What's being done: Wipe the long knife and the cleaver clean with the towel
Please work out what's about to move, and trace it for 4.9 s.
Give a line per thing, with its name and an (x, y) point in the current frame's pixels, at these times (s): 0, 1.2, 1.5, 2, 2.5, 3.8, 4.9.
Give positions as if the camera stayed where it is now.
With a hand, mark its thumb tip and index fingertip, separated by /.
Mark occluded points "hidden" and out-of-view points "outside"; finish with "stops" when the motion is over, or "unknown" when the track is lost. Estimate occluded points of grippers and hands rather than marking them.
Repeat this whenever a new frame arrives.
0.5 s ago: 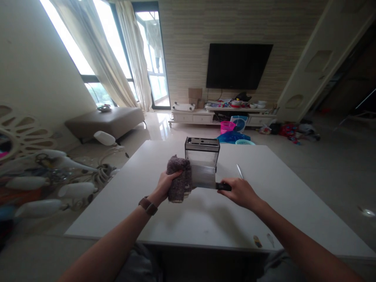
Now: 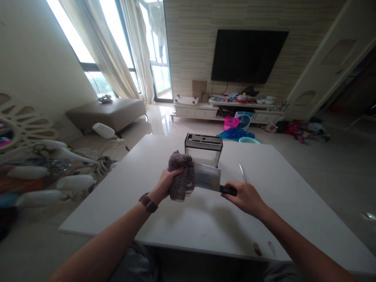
gray-purple towel: (181, 175) (170, 166) (180, 177) (173, 168) (167, 166) hidden (182, 171)
black-handled steel cleaver: (207, 178) (204, 177) (207, 179) (204, 175) (212, 162) (196, 178) (218, 157)
left hand: (185, 169)/(184, 166) (171, 159)/(171, 157) (185, 171)/(184, 166) (174, 160)/(172, 158) (156, 155)/(169, 153) unknown
right hand: (223, 194)/(225, 193) (223, 196)/(225, 193) (223, 196)/(225, 194) (220, 195)/(221, 191) (230, 181)/(228, 189) (215, 192)/(216, 200) (231, 180)/(226, 187)

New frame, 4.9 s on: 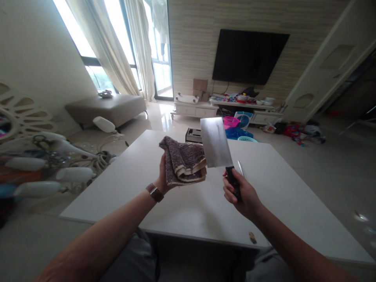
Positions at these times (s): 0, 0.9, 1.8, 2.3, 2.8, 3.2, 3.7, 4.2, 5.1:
gray-purple towel: (183, 161) (162, 149) (188, 166) (178, 159) (190, 168) (187, 170) (183, 164) (187, 166) (188, 176)
black-handled steel cleaver: (218, 147) (194, 168) (204, 160) (213, 155) (203, 159) (205, 162) (208, 157) (210, 157) (207, 161)
left hand: (170, 149)/(189, 148) (162, 142)/(165, 139) (192, 160)/(189, 155) (174, 150)/(182, 150) (191, 159)/(194, 158) (193, 164)/(189, 156) (189, 159)/(186, 153) (185, 157)/(193, 160) (194, 173)/(192, 163)
right hand: (231, 169)/(225, 176) (210, 183)/(209, 192) (213, 180)/(212, 188) (224, 173)/(220, 181) (211, 183)/(210, 190) (214, 182)/(212, 188) (221, 178)/(218, 184) (220, 177)/(217, 184) (218, 182)/(215, 189)

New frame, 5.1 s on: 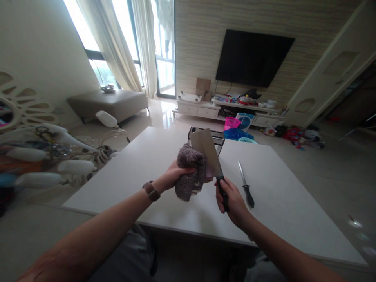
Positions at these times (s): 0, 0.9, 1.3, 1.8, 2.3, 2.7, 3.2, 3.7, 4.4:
gray-purple towel: (190, 172) (184, 162) (188, 163) (179, 160) (166, 155) (176, 173) (180, 173) (177, 165) (179, 171)
black-handled steel cleaver: (210, 158) (208, 159) (206, 162) (200, 174) (200, 176) (201, 190) (204, 189) (201, 184) (200, 189)
left hand: (197, 170)/(195, 160) (189, 159)/(190, 156) (195, 159)/(192, 153) (183, 157)/(182, 151) (170, 153)/(169, 147) (178, 174)/(182, 162) (184, 174)/(186, 163) (179, 165)/(179, 157) (180, 171)/(182, 161)
right hand: (220, 179)/(217, 186) (220, 179)/(217, 186) (214, 181)/(212, 189) (212, 187)/(212, 194) (222, 188)/(220, 197) (218, 194)/(219, 202) (218, 195)/(222, 202) (216, 192)/(219, 198) (215, 196)/(216, 201)

